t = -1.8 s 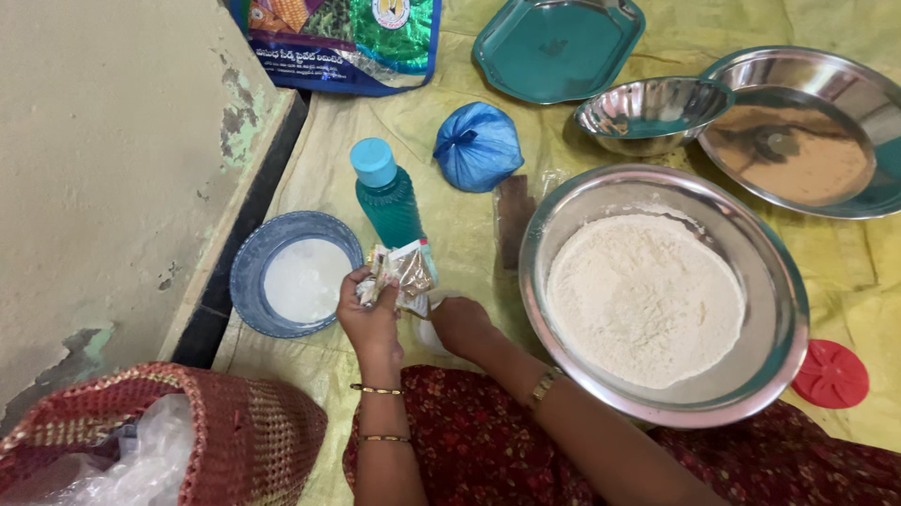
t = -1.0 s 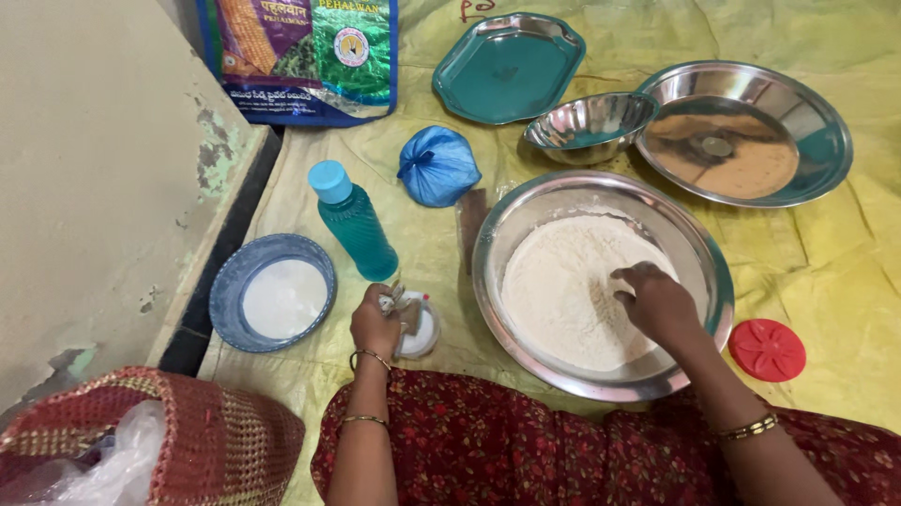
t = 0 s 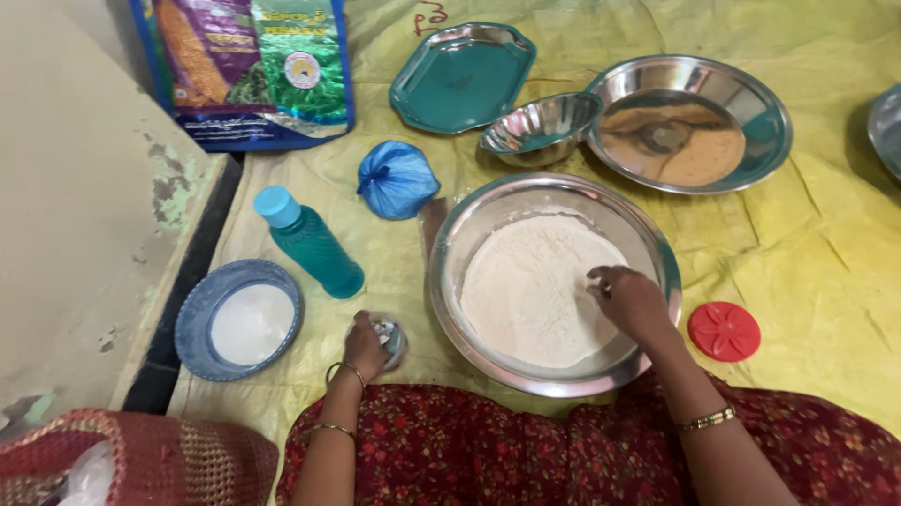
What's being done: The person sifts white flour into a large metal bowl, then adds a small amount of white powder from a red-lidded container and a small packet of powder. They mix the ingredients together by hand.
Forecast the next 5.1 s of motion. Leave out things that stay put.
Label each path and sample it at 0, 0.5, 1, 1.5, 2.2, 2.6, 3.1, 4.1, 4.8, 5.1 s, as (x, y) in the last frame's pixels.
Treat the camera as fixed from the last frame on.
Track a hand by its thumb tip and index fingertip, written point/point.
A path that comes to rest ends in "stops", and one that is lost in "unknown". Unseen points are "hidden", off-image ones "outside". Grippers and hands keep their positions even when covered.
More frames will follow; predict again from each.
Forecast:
small clear plastic jar: (390, 346) (390, 346) (390, 346) (382, 339) (387, 331) (414, 309) (420, 313) (410, 333) (429, 340) (429, 338)
red round lid: (724, 332) (724, 332) (703, 324) (605, 223) (386, 326) (414, 294) (411, 304) (416, 332) (442, 325) (437, 327)
left hand: (391, 342)/(373, 319) (380, 332)/(377, 325) (349, 328)/(350, 321) (355, 340)/(347, 330) (384, 324)/(379, 310) (349, 313)/(375, 297) (384, 308)/(422, 282) (375, 315)/(416, 289) (380, 320)/(420, 298) (425, 333)/(417, 302)
right hand: (588, 290)/(588, 276) (701, 290)/(738, 274) (672, 320)/(716, 302) (599, 251)/(622, 200) (418, 371)/(370, 307) (434, 341)/(416, 258) (427, 361)/(408, 276) (430, 405)/(396, 354) (433, 381)/(433, 296) (430, 377)/(424, 309)

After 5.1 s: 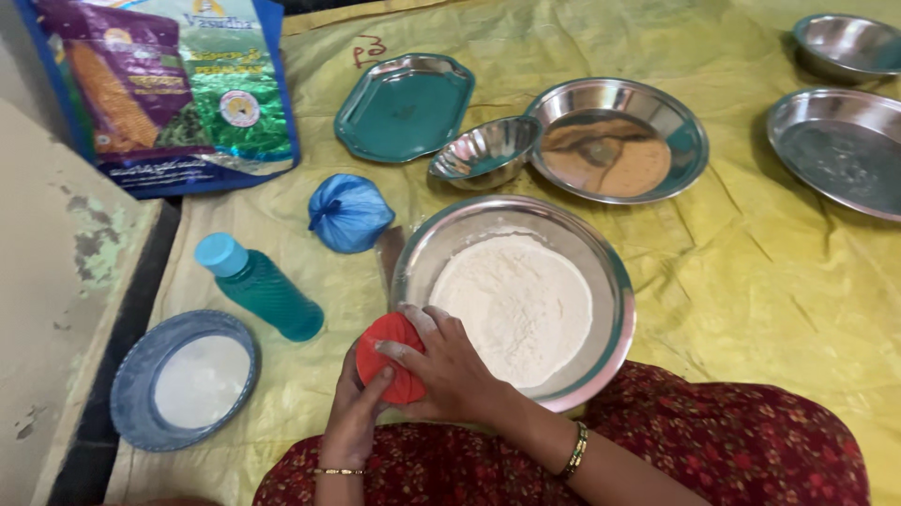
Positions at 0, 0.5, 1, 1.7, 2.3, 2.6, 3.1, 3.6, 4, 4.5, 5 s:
small clear plastic jar: (386, 370) (348, 350) (348, 341) stops
red round lid: (393, 358) (337, 332) stops
left hand: (382, 364)/(371, 331) (331, 334)/(342, 341) (397, 335)/(379, 327) (418, 328)/(406, 321) (420, 328)/(400, 321) (419, 329)/(399, 323) (418, 329)/(396, 322) (421, 328)/(403, 328) stops
right hand: (390, 411)/(378, 341) (539, 287)/(529, 276) (554, 322)/(525, 321) (520, 295)/(520, 254) (518, 336)/(505, 345) (561, 333)/(540, 334) (477, 323)/(479, 326) (518, 317)/(531, 307) (510, 290)/(514, 273) (486, 298)/(487, 268) (541, 325)/(542, 325)

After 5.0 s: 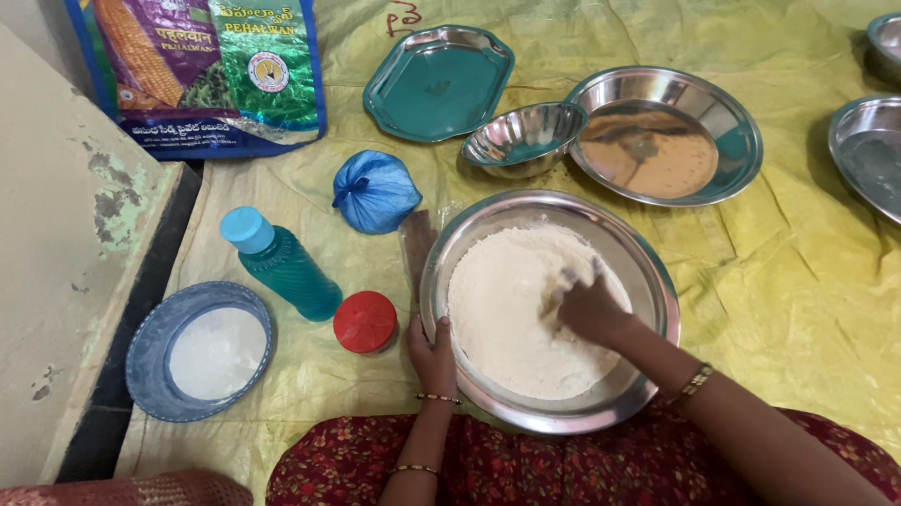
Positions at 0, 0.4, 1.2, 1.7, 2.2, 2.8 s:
right hand: (571, 327)/(570, 326) (546, 345)/(560, 356) (525, 327)/(490, 328) (558, 359)/(542, 359) (509, 295)/(509, 292) (523, 293)/(530, 276)

